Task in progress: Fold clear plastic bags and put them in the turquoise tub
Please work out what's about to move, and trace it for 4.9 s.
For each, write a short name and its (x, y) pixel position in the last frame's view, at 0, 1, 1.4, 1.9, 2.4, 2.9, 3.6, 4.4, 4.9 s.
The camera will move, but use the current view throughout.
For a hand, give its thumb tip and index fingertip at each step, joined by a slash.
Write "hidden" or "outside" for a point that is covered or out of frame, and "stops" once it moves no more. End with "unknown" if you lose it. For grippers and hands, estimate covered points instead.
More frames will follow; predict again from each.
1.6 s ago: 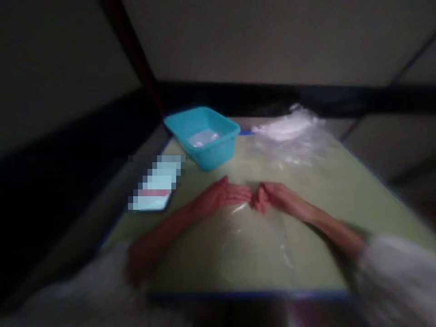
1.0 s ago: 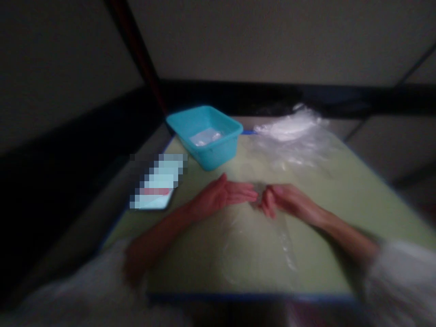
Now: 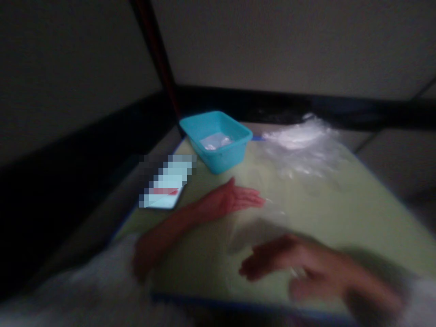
clear plastic bag: (262, 223) (262, 233) (261, 227) (262, 227) (262, 228) (264, 220) (267, 221) (268, 227) (268, 224)
left hand: (237, 175)/(261, 196) (243, 186)/(258, 202) (243, 186)/(258, 201) (244, 186)/(257, 201) (244, 186)/(257, 201) (243, 182)/(262, 202) (241, 183)/(256, 191) (258, 279)/(249, 282) (249, 251)/(240, 247)
right hand: (288, 304)/(248, 285) (271, 236)/(271, 240) (307, 313)/(316, 319) (317, 311)/(308, 315) (314, 299)/(319, 309) (308, 240)/(308, 239) (325, 253)/(321, 247) (321, 270)/(317, 265) (306, 252)/(307, 250)

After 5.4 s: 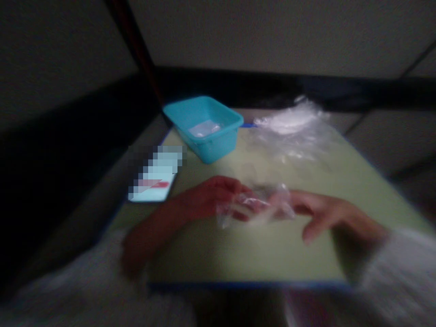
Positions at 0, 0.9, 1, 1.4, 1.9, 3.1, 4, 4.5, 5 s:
clear plastic bag: (255, 200) (255, 187) stops
left hand: (237, 201)/(235, 199) (230, 177)/(227, 168) (233, 185)/(228, 169) (235, 200)/(233, 171) (236, 192)/(237, 175) (227, 185)/(230, 176) (239, 205)/(236, 186) (239, 205)/(239, 192) (234, 206)/(234, 185)
right hand: (309, 248)/(265, 213) (275, 198)/(261, 185) (275, 197)/(262, 185) (276, 187)/(274, 167) (279, 180)/(274, 179) (281, 186)/(271, 185) (281, 195)/(281, 191) (281, 194)/(281, 190) (282, 201)/(279, 193)

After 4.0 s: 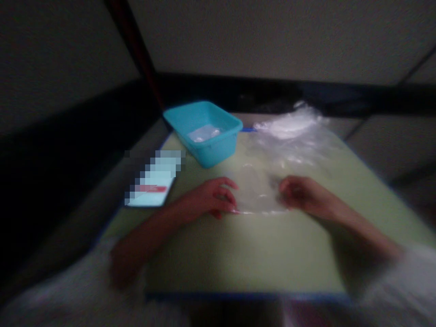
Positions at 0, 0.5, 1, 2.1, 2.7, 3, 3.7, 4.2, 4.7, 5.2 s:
left hand: (238, 210)/(235, 190) (238, 211)/(239, 197) (233, 212)/(234, 190) (225, 174)/(225, 179) (232, 179)/(235, 177) (237, 195)/(237, 178) (237, 213)/(233, 178) (256, 205)/(257, 180) (254, 206)/(254, 181) (240, 197)/(232, 172)
right hand: (281, 200)/(282, 196) (282, 200)/(282, 195) (282, 207)/(280, 198) (276, 178)/(276, 182) (268, 183)/(262, 179) (259, 198)/(254, 178) (261, 197)/(260, 175) (255, 200)/(255, 177) (263, 195)/(266, 171) (275, 200)/(274, 175)

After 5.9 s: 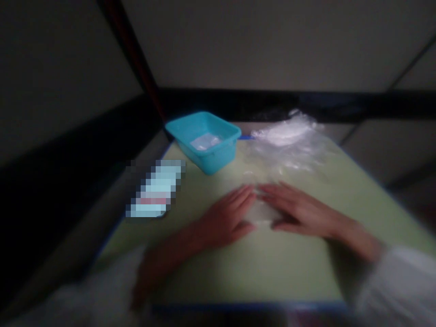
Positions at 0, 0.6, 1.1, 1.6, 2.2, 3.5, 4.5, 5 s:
clear plastic bag: (256, 200) (255, 198) (256, 196) (262, 200) (260, 206) (255, 215) (259, 215) (258, 213)
left hand: (253, 228)/(255, 196) (246, 228)/(248, 213) (242, 222)/(249, 202) (239, 199)/(235, 202) (239, 222)/(232, 185) (229, 191)/(232, 178) (268, 223)/(260, 192) unknown
right hand: (273, 230)/(260, 201) (279, 218)/(272, 220) (281, 200)/(274, 201) (288, 185)/(290, 189) (278, 183)/(282, 187) (281, 238)/(264, 184) (266, 237)/(258, 188) (269, 242)/(257, 187)

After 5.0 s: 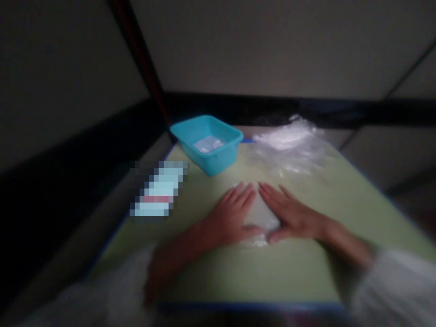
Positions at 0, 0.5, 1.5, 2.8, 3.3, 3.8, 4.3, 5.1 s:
clear plastic bag: (259, 215) (255, 215) (254, 213) (256, 216) (255, 215) (253, 212) (254, 220) (255, 200)
right hand: (269, 244)/(258, 190) (271, 244)/(259, 190) (255, 229)/(253, 190) (285, 239)/(296, 245) (285, 238)/(293, 246) (289, 234)/(286, 239) (286, 244)/(276, 249) (275, 192)/(282, 197)

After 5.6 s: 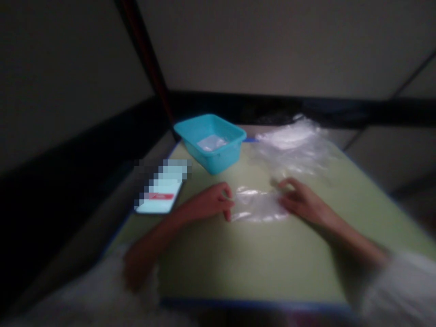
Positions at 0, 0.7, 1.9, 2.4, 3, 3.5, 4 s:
left hand: (234, 206)/(231, 201) (235, 189)/(234, 195) (260, 221)/(257, 195) (252, 222)/(249, 195) (241, 199)/(242, 184) (248, 233)/(251, 193) (231, 218)/(230, 220)
right hand: (279, 201)/(281, 189) (279, 200)/(280, 190) (264, 214)/(263, 190) (270, 215)/(270, 187) (278, 202)/(271, 189) (282, 192)/(278, 197) (281, 194)/(280, 197)

